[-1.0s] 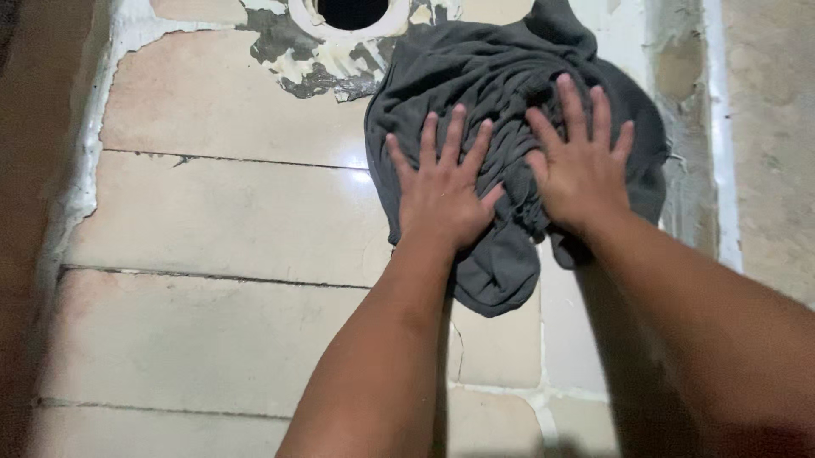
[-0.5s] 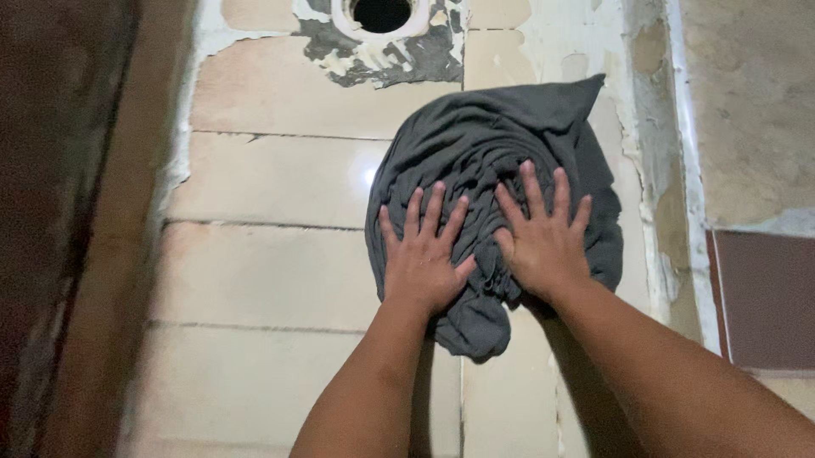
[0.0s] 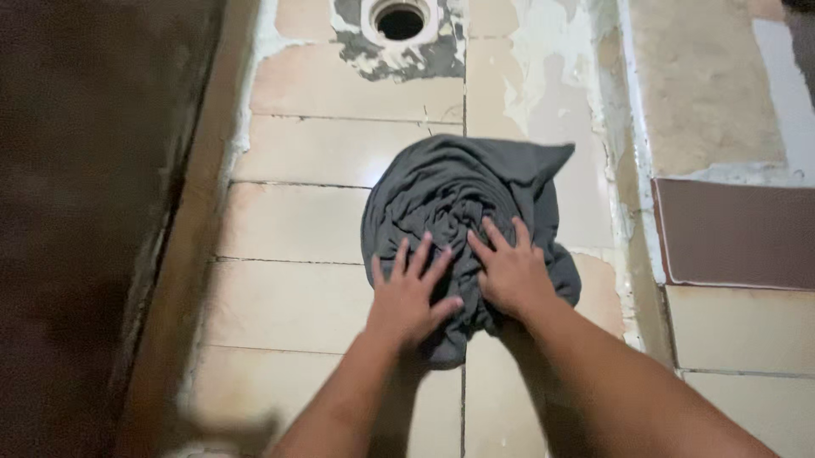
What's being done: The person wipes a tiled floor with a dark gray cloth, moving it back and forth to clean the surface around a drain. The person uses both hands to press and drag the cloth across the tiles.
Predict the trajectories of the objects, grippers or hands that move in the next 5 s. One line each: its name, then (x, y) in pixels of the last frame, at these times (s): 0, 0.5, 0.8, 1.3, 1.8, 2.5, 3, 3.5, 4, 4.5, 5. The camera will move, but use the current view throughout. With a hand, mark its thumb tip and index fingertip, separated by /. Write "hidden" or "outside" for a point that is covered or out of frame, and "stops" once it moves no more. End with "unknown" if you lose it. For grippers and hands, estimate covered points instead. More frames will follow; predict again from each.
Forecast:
dark gray cloth: (461, 235) (468, 249) (474, 272) (478, 301) (432, 239) (415, 166) (409, 110) (410, 167) (418, 302) (421, 318) (381, 269)
left hand: (461, 306)/(447, 249) (451, 339)/(447, 300) (452, 355)/(452, 324) (394, 263)/(388, 263) (429, 293)/(406, 239) (416, 188)/(394, 154) (411, 127)/(391, 101) (406, 209)/(380, 173) (425, 368)/(389, 323) (326, 285)/(287, 245) (303, 275)/(266, 242)
right hand: (482, 273)/(471, 233) (478, 299)/(461, 270) (493, 312)/(480, 309) (509, 198)/(513, 211) (453, 278)/(457, 227) (422, 193)/(423, 151) (417, 132)/(418, 97) (416, 210)/(432, 162) (433, 353)/(439, 288) (438, 306)/(461, 246) (370, 255)/(380, 187)

